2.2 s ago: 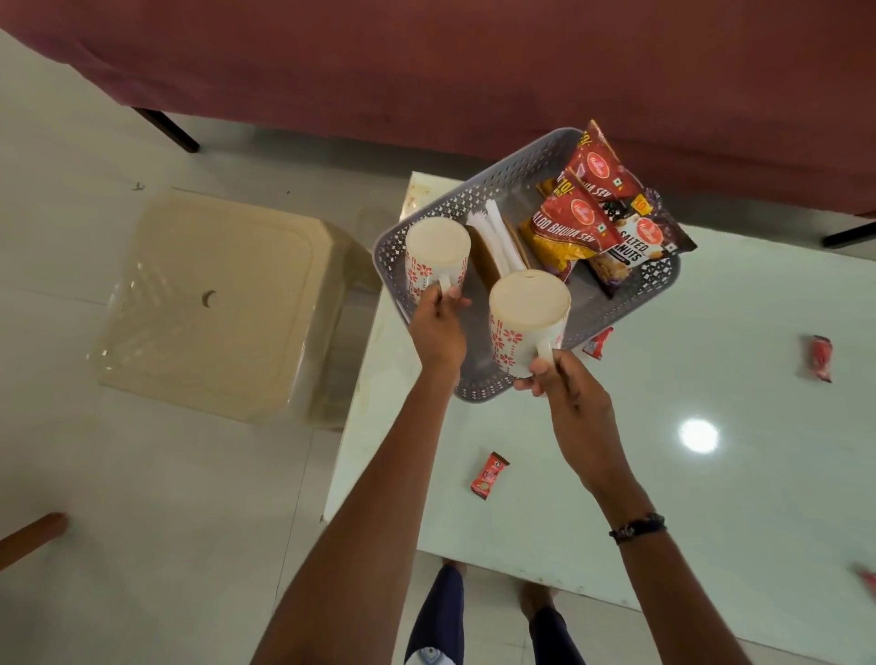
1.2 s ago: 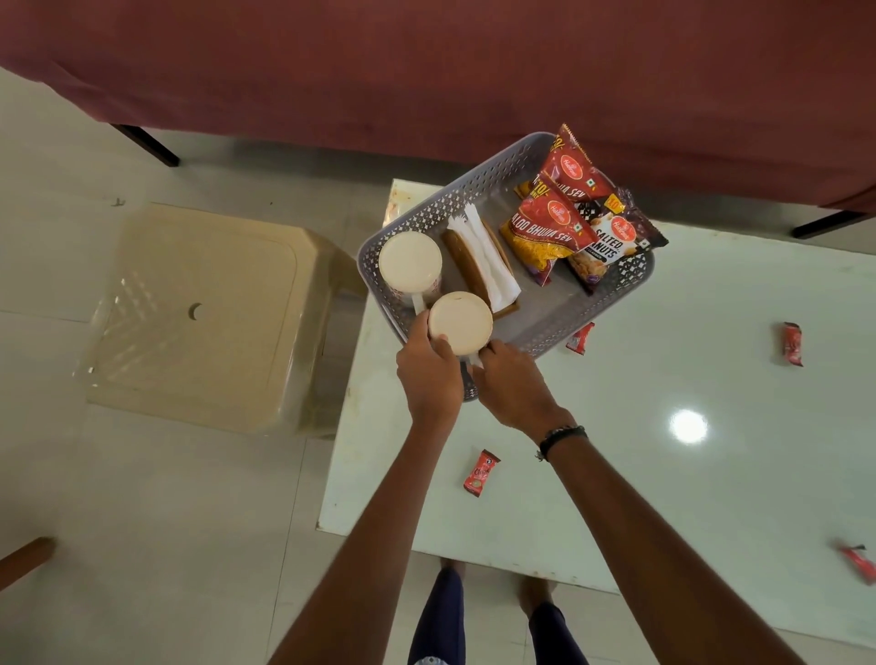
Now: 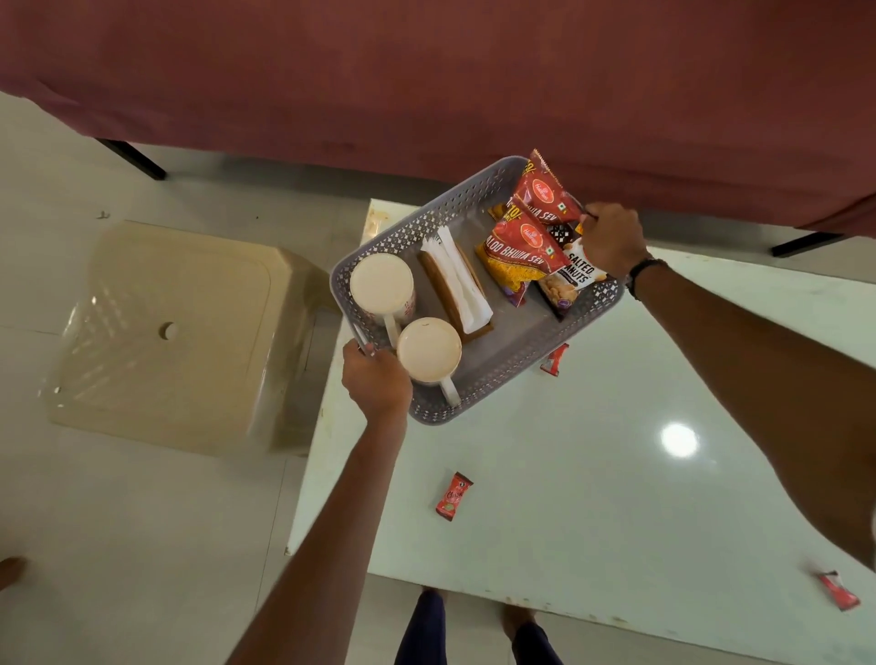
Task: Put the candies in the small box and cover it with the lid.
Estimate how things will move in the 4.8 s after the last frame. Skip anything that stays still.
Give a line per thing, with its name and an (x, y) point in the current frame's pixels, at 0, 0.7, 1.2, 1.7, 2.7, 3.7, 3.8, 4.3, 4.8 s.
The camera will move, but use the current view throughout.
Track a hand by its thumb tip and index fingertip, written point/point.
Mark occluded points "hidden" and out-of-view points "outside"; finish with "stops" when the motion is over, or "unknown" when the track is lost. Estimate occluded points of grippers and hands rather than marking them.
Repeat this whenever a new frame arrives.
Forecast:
gray plastic tray: (479, 288) (489, 290) (687, 436) (767, 508) (726, 479) (721, 462) stops
left hand: (369, 349)/(368, 344) (358, 342)/(375, 332) (515, 422)/(537, 411) (629, 478)/(629, 462) (587, 464)/(590, 453) (584, 438)/(579, 424) (585, 440)/(579, 424) outside outside
right hand: (589, 214)/(582, 225) (630, 233)/(611, 230) outside/(849, 422) outside outside/(858, 487) (870, 494)/(846, 472) (869, 494)/(847, 473) outside outside

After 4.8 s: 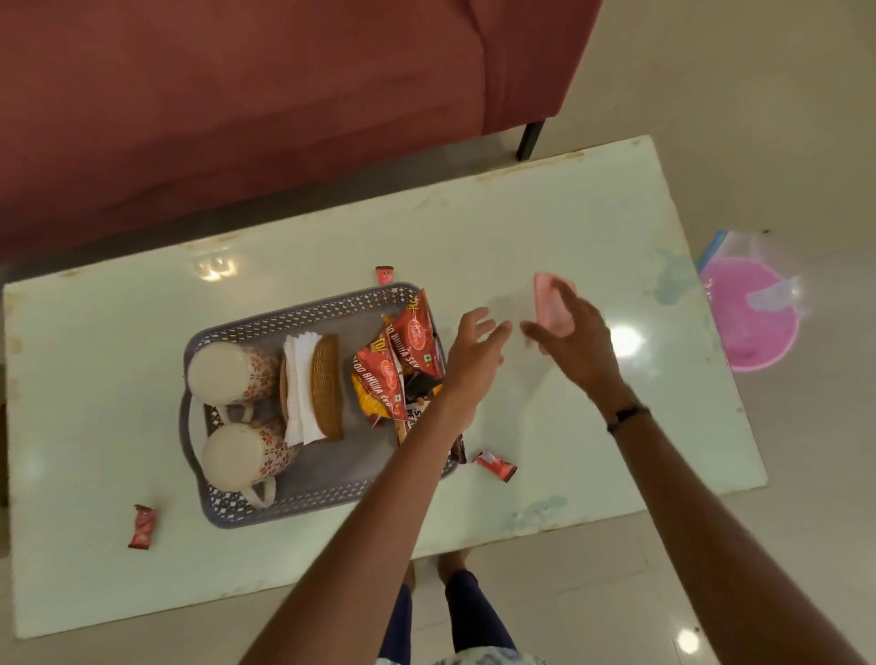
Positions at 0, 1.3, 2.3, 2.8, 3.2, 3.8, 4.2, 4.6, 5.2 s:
pink box lid: (553, 304) (608, 344) (597, 331) stops
small clear plastic box: (546, 315) (538, 362) (506, 338) stops
red wrapped candy: (385, 276) (385, 276) (385, 276) (395, 277) (470, 353) (531, 413) (512, 321) stops
red wrapped candy: (495, 465) (495, 465) (495, 465) (495, 465) (495, 465) (533, 422) (556, 341) (514, 337) (518, 335)
red wrapped candy: (179, 377) (179, 377) (179, 377) (179, 377) (179, 377) (179, 377) (179, 377) (179, 377) (155, 395)
left hand: (511, 321)/(494, 309) (526, 338)/(531, 345) (429, 296)/(424, 275) (330, 289)/(326, 277) (370, 355)/(370, 336) (437, 432)/(437, 412) (441, 422)/(439, 402) (376, 434)/(371, 415) (113, 521)/(104, 503)
right hand: (523, 323)/(557, 277) (633, 360)/(629, 351) (467, 269)/(460, 254) (385, 285)/(382, 284) (466, 354)/(458, 348) (526, 419)/(528, 417) (543, 346)/(543, 344) (503, 344)/(522, 312) (130, 373)/(112, 368)

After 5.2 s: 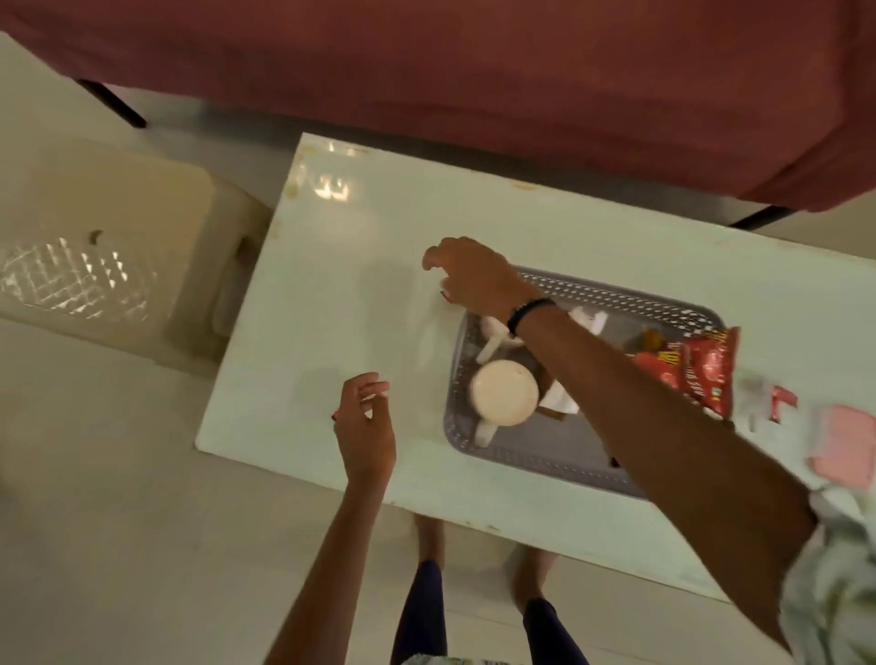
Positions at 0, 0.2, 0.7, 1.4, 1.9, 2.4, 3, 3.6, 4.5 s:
pink box lid: (845, 446) (845, 446) (845, 446) (845, 446) (845, 446) (845, 446) (863, 405) (808, 404) (785, 400)
red wrapped candy: (438, 302) (430, 304) (411, 309) (802, 410) (866, 447) (813, 436) (813, 436) hidden hidden
red wrapped candy: (339, 413) (339, 413) (476, 423) (763, 444) (790, 429) (801, 424) (801, 424) hidden hidden
left hand: (378, 395)/(380, 376) (336, 403)/(339, 382) (347, 401)/(355, 385) (770, 441)/(757, 397) (819, 433)/(783, 415) (798, 433)/(797, 418) (770, 423)/(753, 396) (784, 418)/(773, 398) (779, 411)/(764, 389)
right hand: (450, 273)/(429, 260) (449, 278)/(441, 278) (403, 320)/(403, 308) (798, 419)/(776, 409) outside/(853, 450) outside outside (793, 405)/(832, 390) (757, 413)/(806, 385)

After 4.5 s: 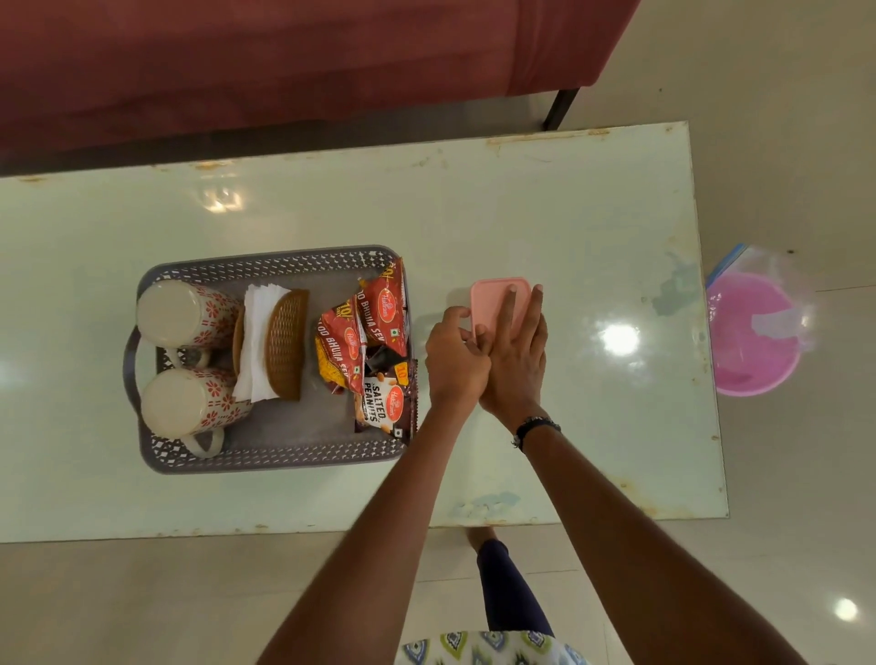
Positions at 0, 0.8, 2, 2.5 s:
pink box lid: (501, 313) (455, 346) (450, 348) (446, 345)
small clear plastic box: (493, 321) (449, 354) (445, 356) (441, 353)
left hand: (480, 329)/(470, 309) (361, 420)/(365, 396) (140, 432)/(111, 403) (146, 442)/(139, 406)
right hand: (470, 336)/(513, 291) (482, 358)/(500, 329) (457, 363)/(483, 301) (465, 366)/(467, 295)

